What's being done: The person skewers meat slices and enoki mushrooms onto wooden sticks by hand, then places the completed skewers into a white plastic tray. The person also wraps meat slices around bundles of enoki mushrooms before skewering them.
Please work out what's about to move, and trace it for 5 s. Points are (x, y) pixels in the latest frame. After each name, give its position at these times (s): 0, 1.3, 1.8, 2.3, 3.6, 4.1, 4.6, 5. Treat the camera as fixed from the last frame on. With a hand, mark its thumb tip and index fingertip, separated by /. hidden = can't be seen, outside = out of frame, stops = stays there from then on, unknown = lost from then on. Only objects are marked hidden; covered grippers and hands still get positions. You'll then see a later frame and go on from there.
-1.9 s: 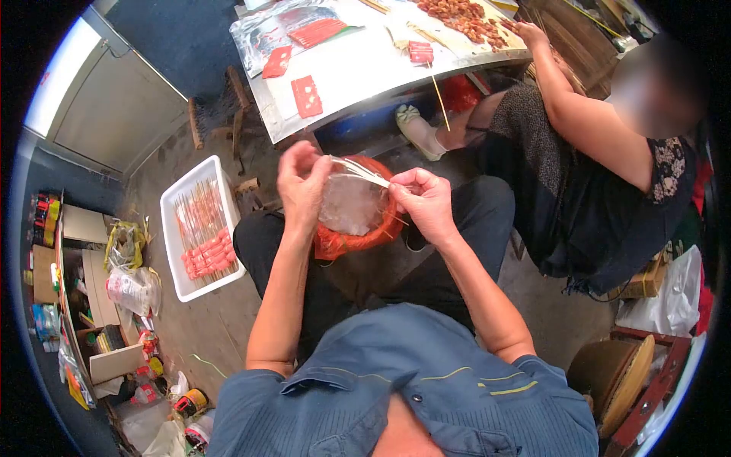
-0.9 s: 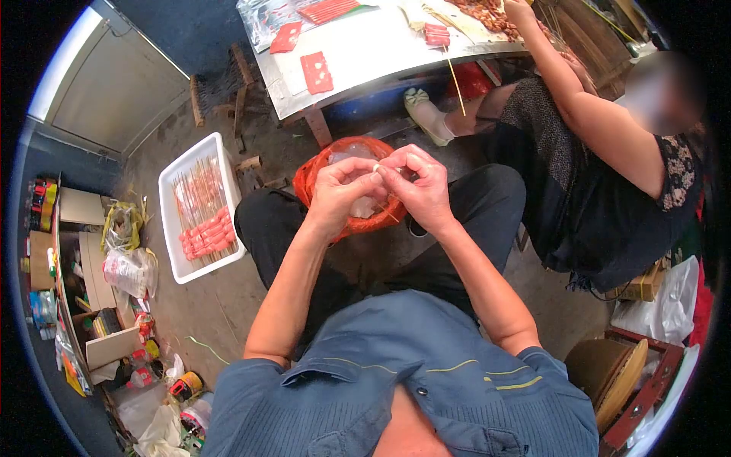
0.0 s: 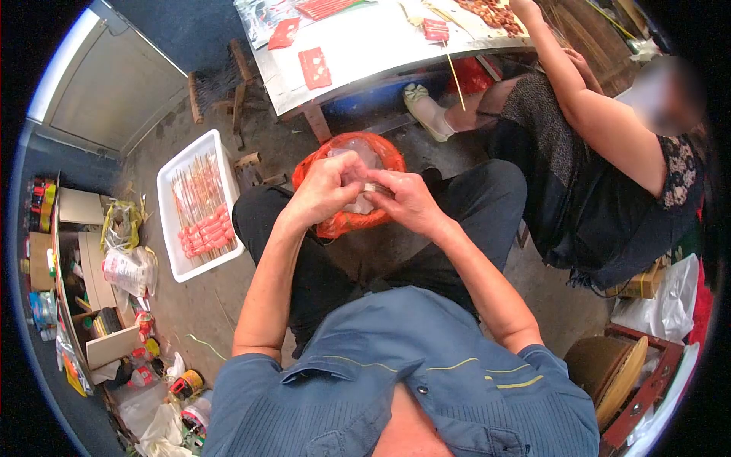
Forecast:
small bundle of white enoki mushrooms: (369, 186) (370, 176) (373, 171) (376, 167) (363, 171) (363, 170) (342, 112) hidden
left hand: (358, 183)/(358, 180) (369, 179)/(377, 176) (365, 173)/(367, 176) (355, 166)/(355, 164) (370, 174)/(372, 169) (373, 175)/(373, 169) (341, 112)/(345, 111) (311, 73)/(312, 69)
right hand: (369, 195)/(365, 177) (377, 179)/(377, 174) (374, 183)/(373, 175) (374, 179)/(373, 162) (380, 174)/(375, 164) (377, 175)/(376, 170) (351, 109)/(358, 111) (325, 66)/(328, 66)

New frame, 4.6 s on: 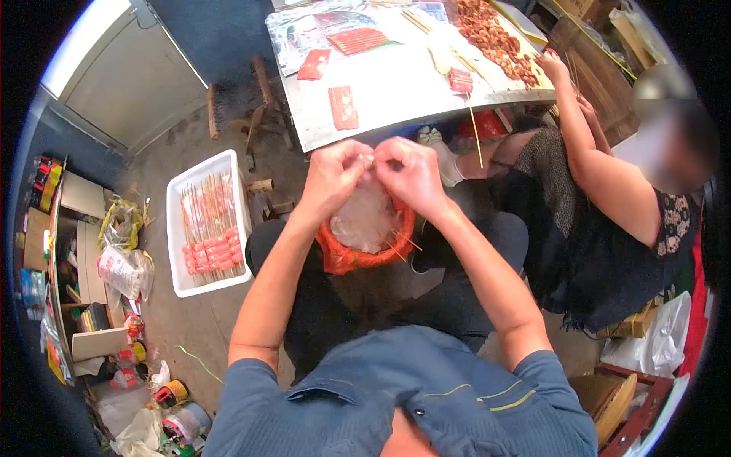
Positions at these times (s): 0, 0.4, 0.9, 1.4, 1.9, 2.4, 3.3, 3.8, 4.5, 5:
left hand: (369, 159)/(372, 158) (341, 113)/(342, 109) (337, 129)/(335, 124) (336, 129)/(333, 128) (336, 133)/(336, 127) (335, 123)/(332, 122) (334, 125)/(330, 118) (332, 116)/(330, 110) (330, 109)/(331, 103) (332, 120)/(332, 113)
right hand: (379, 158)/(385, 161) (355, 109)/(359, 109) (349, 127)/(350, 126) (347, 139)/(347, 127) (347, 128)/(350, 124) (346, 125)/(343, 117) (342, 128)/(338, 120) (339, 113)/(339, 110) (340, 107)/(340, 105) (343, 112)/(345, 111)

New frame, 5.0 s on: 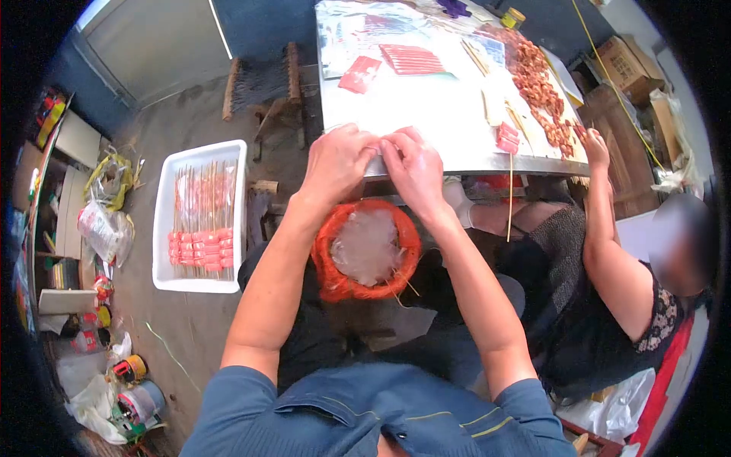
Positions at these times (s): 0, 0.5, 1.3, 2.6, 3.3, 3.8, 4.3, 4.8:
pink meat slice: (377, 145) (378, 145) (395, 150) (409, 142) (398, 136) (403, 139) (408, 149) (397, 141)
wooden skewer with pink meat rolls: (508, 141) (508, 141) (508, 141) (505, 176) (416, 203) (412, 207) (417, 208) (410, 209)
left hand: (373, 151)/(374, 142) (380, 150)/(378, 142) (395, 159)/(399, 141) (412, 149)/(409, 138) (399, 141)/(394, 132) (405, 147)/(401, 133) (409, 159)/(409, 146) (399, 149)/(393, 135)
right hand: (387, 145)/(389, 143) (391, 144)/(391, 142) (404, 156)/(404, 147) (505, 194)/(502, 195) (421, 234)/(422, 234) (417, 238)/(416, 238) (423, 237)/(421, 236) (417, 239)/(417, 237)

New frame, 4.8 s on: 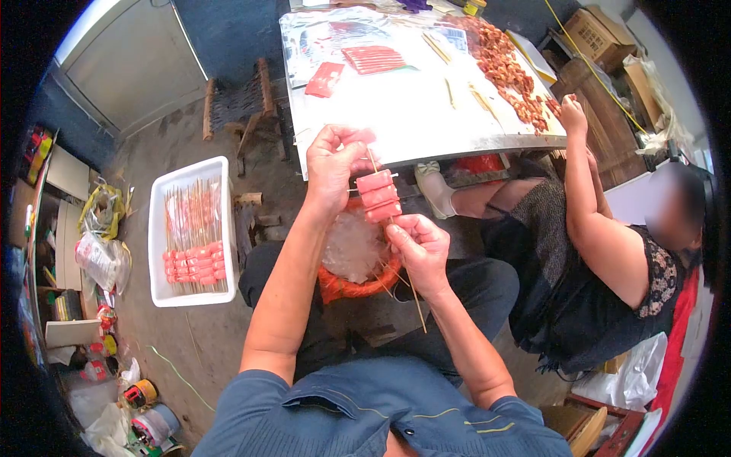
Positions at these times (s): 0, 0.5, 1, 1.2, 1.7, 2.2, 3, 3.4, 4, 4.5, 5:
pink meat slice: (360, 137) (367, 142) (413, 148) (398, 143) (385, 148) (398, 162) (375, 137) (368, 135) (373, 130) (376, 132) (359, 130)
wooden skewer with pink meat rolls: (379, 199) (382, 198) (418, 180) (409, 173) (392, 180) (396, 192) (388, 165) (383, 162) (387, 150) (389, 154) (375, 154)
bare wooden skewer: hidden hidden hidden hidden hidden hidden hidden hidden (485, 105) (488, 108) (486, 183)
left hand: (363, 144)/(356, 132) (371, 152)/(368, 139) (377, 146)/(381, 141) (398, 159)/(403, 148) (390, 159)/(398, 148) (403, 174)/(407, 164) (389, 165)/(387, 136) (388, 164)/(379, 135) (401, 167)/(385, 133) (403, 168)/(388, 135) (386, 160)/(381, 140)
right hand: (391, 227)/(391, 226) (392, 226)/(390, 228) (416, 209)/(419, 210) (413, 201)/(419, 197) (433, 178)/(435, 170) (415, 185)/(414, 184) (391, 243)/(393, 237) (460, 169)/(463, 174) (495, 118)/(499, 118) (501, 128)/(502, 126) (486, 219)/(484, 217)

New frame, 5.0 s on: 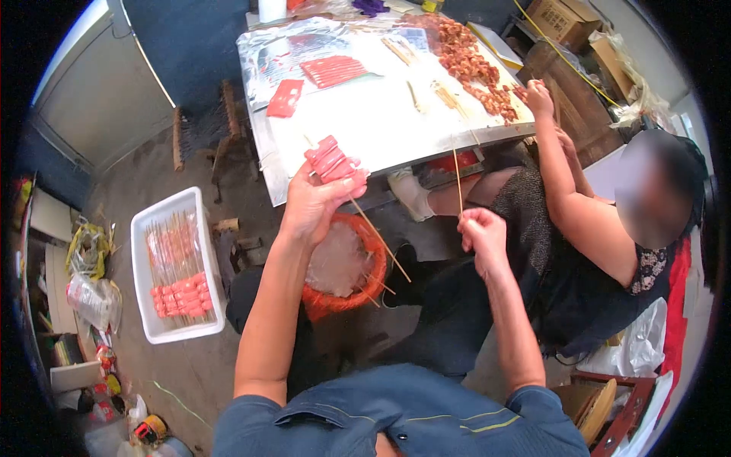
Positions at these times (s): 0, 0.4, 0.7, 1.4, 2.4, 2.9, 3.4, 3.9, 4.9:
pink meat slice: (321, 149) (326, 153) (329, 158) (298, 150) (298, 146) (319, 148) (317, 149) (324, 159) (343, 175)
wooden skewer with pink meat rolls: (338, 173) (341, 180) (343, 185) (318, 175) (318, 170) (336, 174) (334, 176) (341, 186) (354, 200)
bare wooden skewer: (458, 183) (387, 231) (380, 241) (368, 228) (371, 227) (375, 229) (369, 227) (371, 232) (374, 240)
left hand: (351, 177)/(344, 155) (352, 190)/(343, 149) (354, 194)/(345, 149) (323, 171)/(316, 146) (327, 170)/(319, 142) (351, 182)/(338, 142) (327, 160)/(330, 140) (337, 165)/(335, 147) (339, 167)/(351, 167)
right hand: (462, 220)/(459, 218) (407, 280)/(407, 280) (402, 287)/(401, 283) (407, 281)/(406, 277) (409, 284)/(407, 282) (401, 283)/(399, 279) (394, 276)/(392, 274) (392, 277)/(391, 276) (387, 281)/(387, 279)

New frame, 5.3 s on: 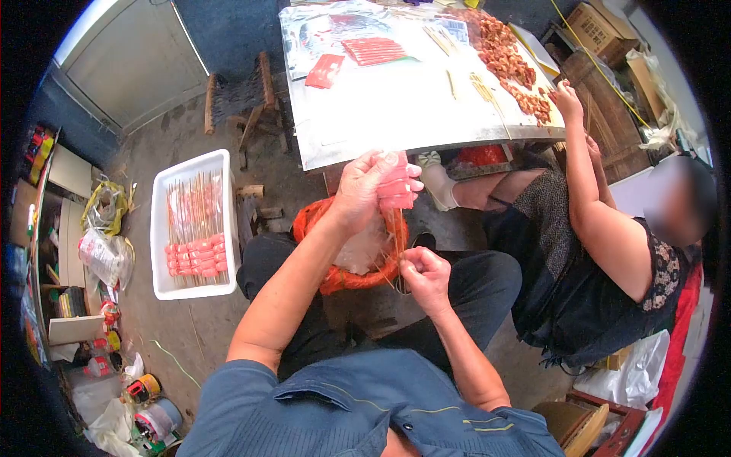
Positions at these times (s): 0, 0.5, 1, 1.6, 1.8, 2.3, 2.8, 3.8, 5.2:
wooden skewer with pink meat rolls: (395, 186) (391, 186) (377, 187) (250, 277) (171, 250) (178, 261) (182, 261) (167, 248) (167, 248)
bare wooden skewer: (401, 223) (398, 219) (403, 219) (317, 263) hidden hidden hidden hidden hidden
pink meat slice: (324, 71) (324, 71) (324, 71) (324, 71) (324, 71) (324, 71) (324, 71) (323, 71) (360, 118)
left hand: (391, 151)/(402, 157) (390, 150)/(401, 156) (383, 147)/(392, 148) (278, 247)/(286, 229) (192, 249)/(182, 226) (195, 249)/(189, 249) (190, 250)/(183, 247) (278, 102)/(278, 95) (297, 105)/(299, 99)
right hand: (402, 261)/(402, 260) (400, 250)/(399, 249) (407, 251)/(400, 250) (352, 272)/(346, 267) (358, 239)/(350, 226) (377, 262)/(373, 256) (373, 267)/(370, 260) (326, 83)/(334, 72) (376, 144)/(377, 138)

